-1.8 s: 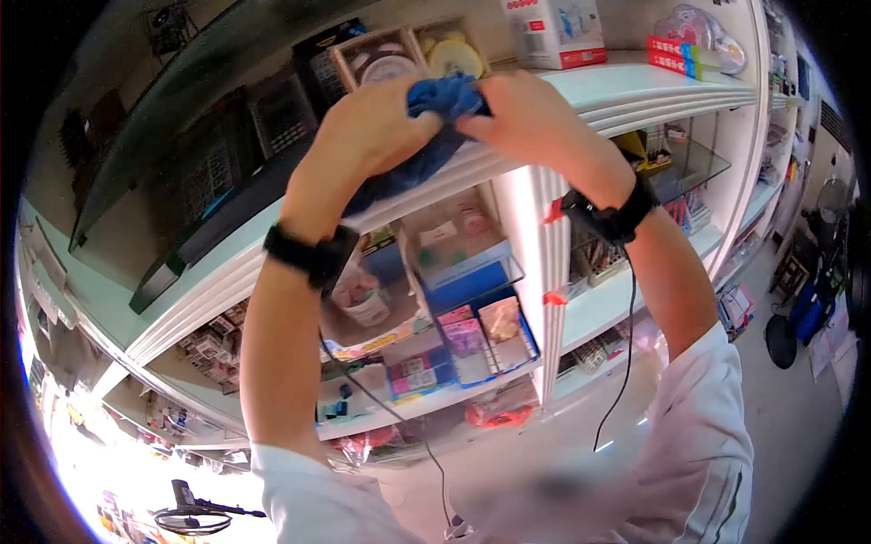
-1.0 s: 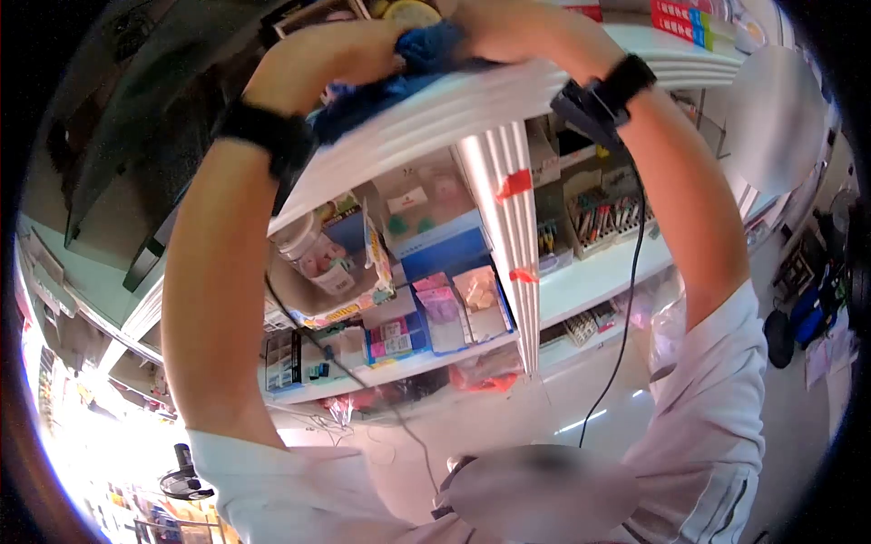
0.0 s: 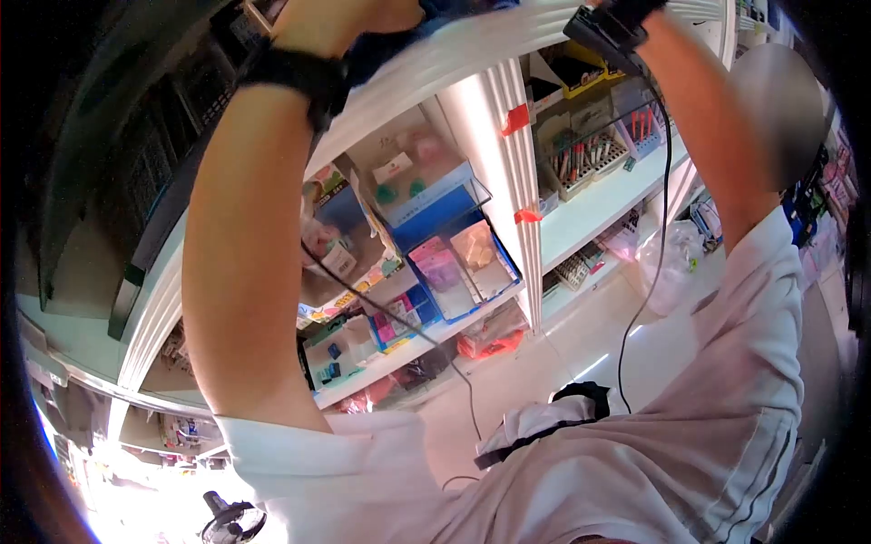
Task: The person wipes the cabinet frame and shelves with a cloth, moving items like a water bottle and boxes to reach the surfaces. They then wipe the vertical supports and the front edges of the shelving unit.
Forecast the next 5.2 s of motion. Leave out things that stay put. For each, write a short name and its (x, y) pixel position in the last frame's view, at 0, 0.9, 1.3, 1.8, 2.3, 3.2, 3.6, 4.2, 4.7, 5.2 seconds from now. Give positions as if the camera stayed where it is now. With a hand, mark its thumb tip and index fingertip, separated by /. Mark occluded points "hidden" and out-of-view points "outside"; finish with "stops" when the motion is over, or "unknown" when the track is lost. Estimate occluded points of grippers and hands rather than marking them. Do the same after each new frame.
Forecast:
blue cleaning cloth: (438, 19) outside outside outside outside (482, 29) (364, 79) (583, 8) (643, 104) (676, 86)

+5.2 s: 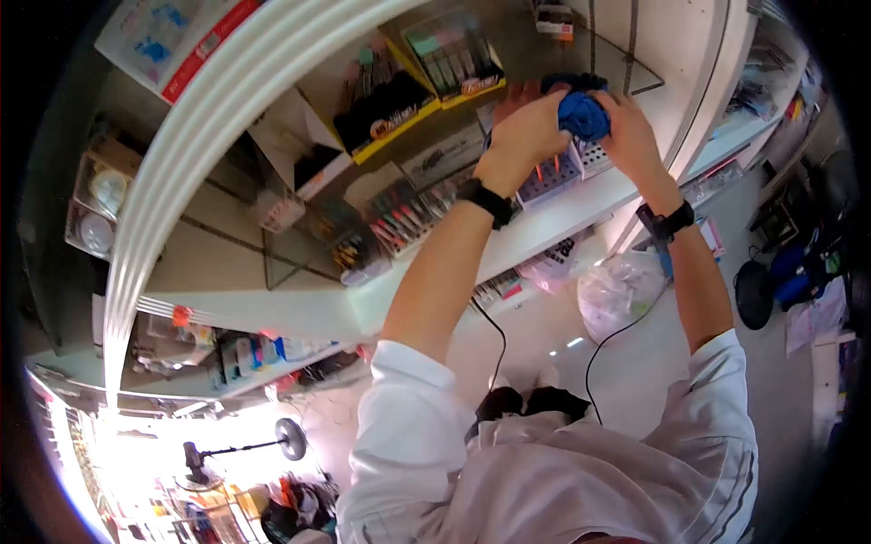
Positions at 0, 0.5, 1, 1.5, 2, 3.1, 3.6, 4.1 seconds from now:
blue cleaning cloth: (581, 109) (519, 147) (302, 265) (362, 225) (538, 132) (623, 107) (626, 187) (619, 187)
left hand: (560, 129)/(560, 89) (498, 177)/(500, 134) (308, 288)/(292, 255) (354, 260)/(350, 219) (521, 174)/(533, 120) (602, 135)/(620, 90) (617, 211)/(629, 177) (619, 210)/(619, 178)
right hand: (602, 127)/(590, 93) (541, 153)/(518, 119) (322, 258)/(310, 249) (391, 231)/(371, 214) (564, 159)/(546, 115) (638, 117)/(626, 83) (642, 210)/(633, 179) (636, 196)/(623, 178)

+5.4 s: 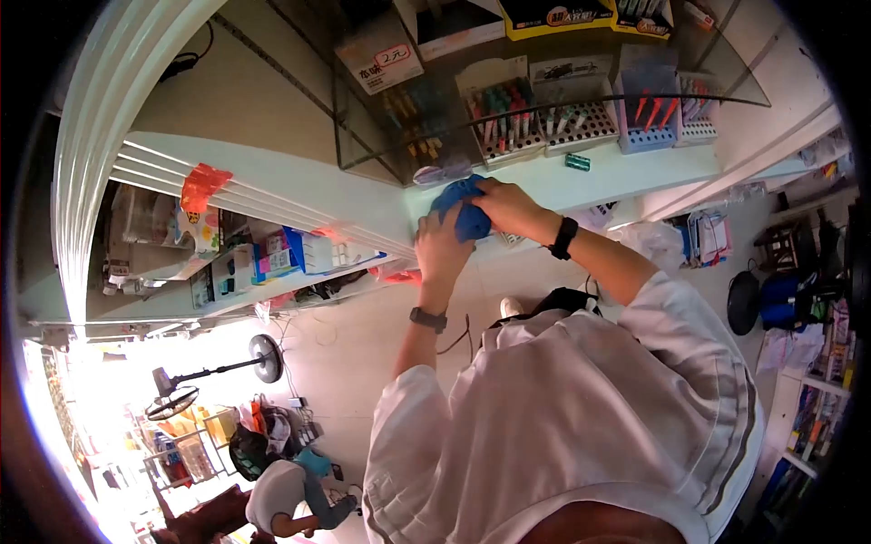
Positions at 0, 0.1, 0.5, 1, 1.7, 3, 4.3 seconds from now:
blue cleaning cloth: (463, 208) (455, 209) (506, 198) (493, 216) (427, 232) (471, 211) (713, 167)
left hand: (470, 242)/(460, 203) (463, 241)/(453, 205) (509, 225)/(509, 193) (485, 243)/(492, 212) (436, 259)/(418, 235) (475, 241)/(467, 209) (707, 193)/(714, 163)
right hand: (489, 218)/(476, 204) (481, 219)/(467, 203) (535, 220)/(522, 195) (512, 233)/(503, 205) (439, 242)/(413, 220) (498, 228)/(476, 203) (719, 181)/(719, 161)

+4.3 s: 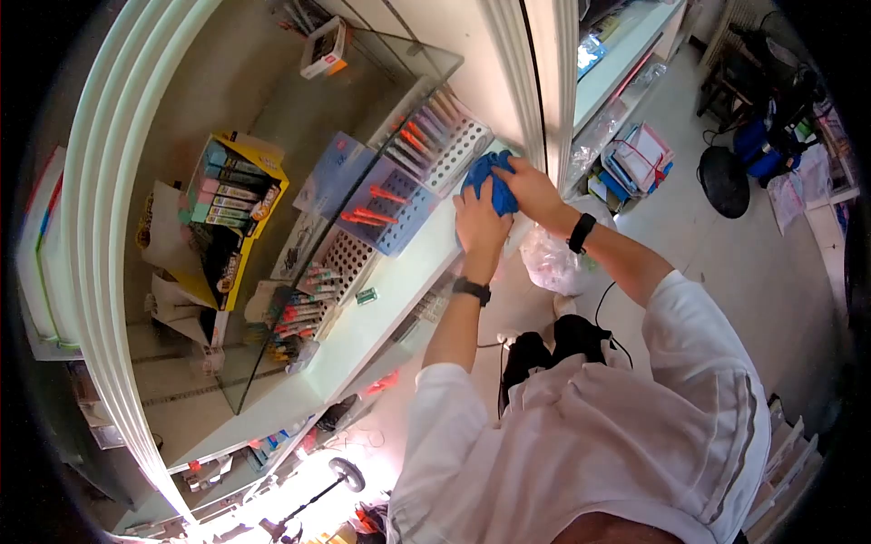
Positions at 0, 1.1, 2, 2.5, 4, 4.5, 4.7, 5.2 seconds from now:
blue cleaning cloth: (491, 182) (531, 187) (591, 41) (581, 16) (555, 159) (580, 106) (574, 144) (599, 116)
left hand: (504, 216)/(488, 179) (519, 219)/(517, 179) (585, 88)/(582, 33) (572, 61)/(558, 6) (554, 183)/(543, 152) (576, 136)/(571, 95) (573, 170)/(573, 133) (606, 147)/(588, 108)
right hand: (511, 190)/(495, 169) (537, 206)/(530, 168) (611, 58)/(599, 12) (603, 35)/outside (571, 166)/(553, 144) (584, 119)/(584, 86) (577, 155)/(576, 130) (607, 126)/(597, 97)

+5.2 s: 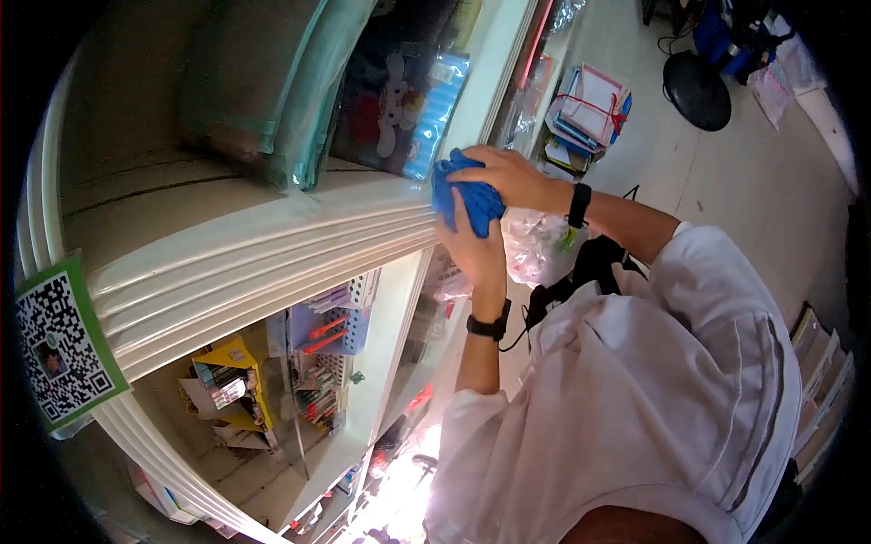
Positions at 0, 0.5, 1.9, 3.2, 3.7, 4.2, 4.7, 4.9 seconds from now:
blue cleaning cloth: (467, 192) (494, 88) outside (505, 38) (509, 7) (548, 194) (343, 256) (402, 245)
left hand: (489, 220)/(450, 191) (521, 120)/(485, 85) (527, 15)/outside (525, 50)/(499, 38) (525, 17)/(498, 6) (560, 220)/(533, 193) (375, 247)/(329, 273) (430, 245)/(387, 254)
right hand: (483, 194)/(452, 177) (511, 93)/(487, 80) outside (530, 32)/(505, 27) (533, 10)/outside (580, 183)/(544, 175) (387, 238)/(325, 254) (432, 239)/(387, 246)

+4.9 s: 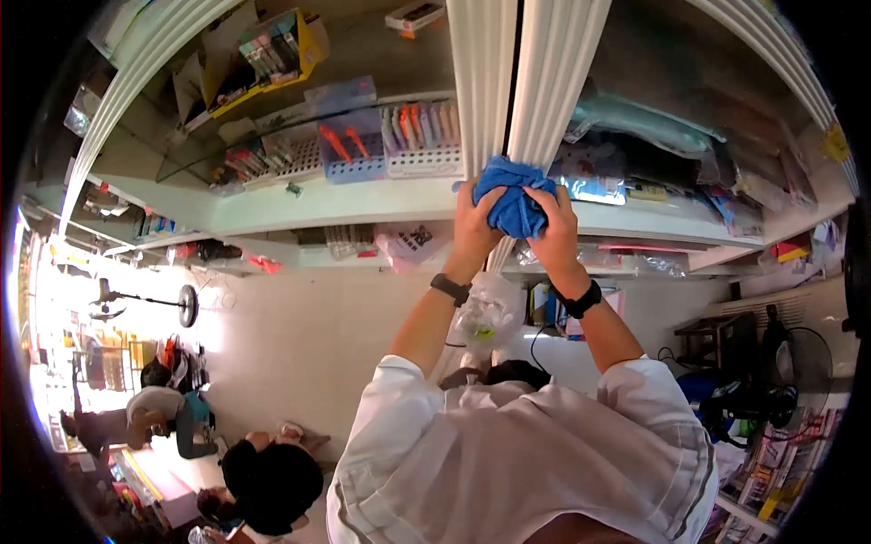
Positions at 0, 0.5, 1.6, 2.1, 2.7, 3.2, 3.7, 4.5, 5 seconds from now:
blue cleaning cloth: (514, 196) (398, 207) (345, 194) (344, 218) (313, 204) (329, 209) (264, 220) (251, 225) (232, 211)
left hand: (508, 218)/(504, 186) (381, 231)/(388, 197) (343, 211)/(340, 187) (336, 232)/(338, 211) (309, 211)/(309, 190) (321, 222)/(324, 200) (258, 232)/(259, 215) (241, 236)/(243, 219) (229, 222)/(228, 203)
right hand: (528, 219)/(525, 186) (421, 229)/(406, 200) (361, 202)/(358, 188) (351, 231)/(352, 215) (326, 208)/(326, 198) (341, 226)/(344, 206) (269, 231)/(272, 218) (260, 236)/(261, 220) (240, 216)/(240, 203)

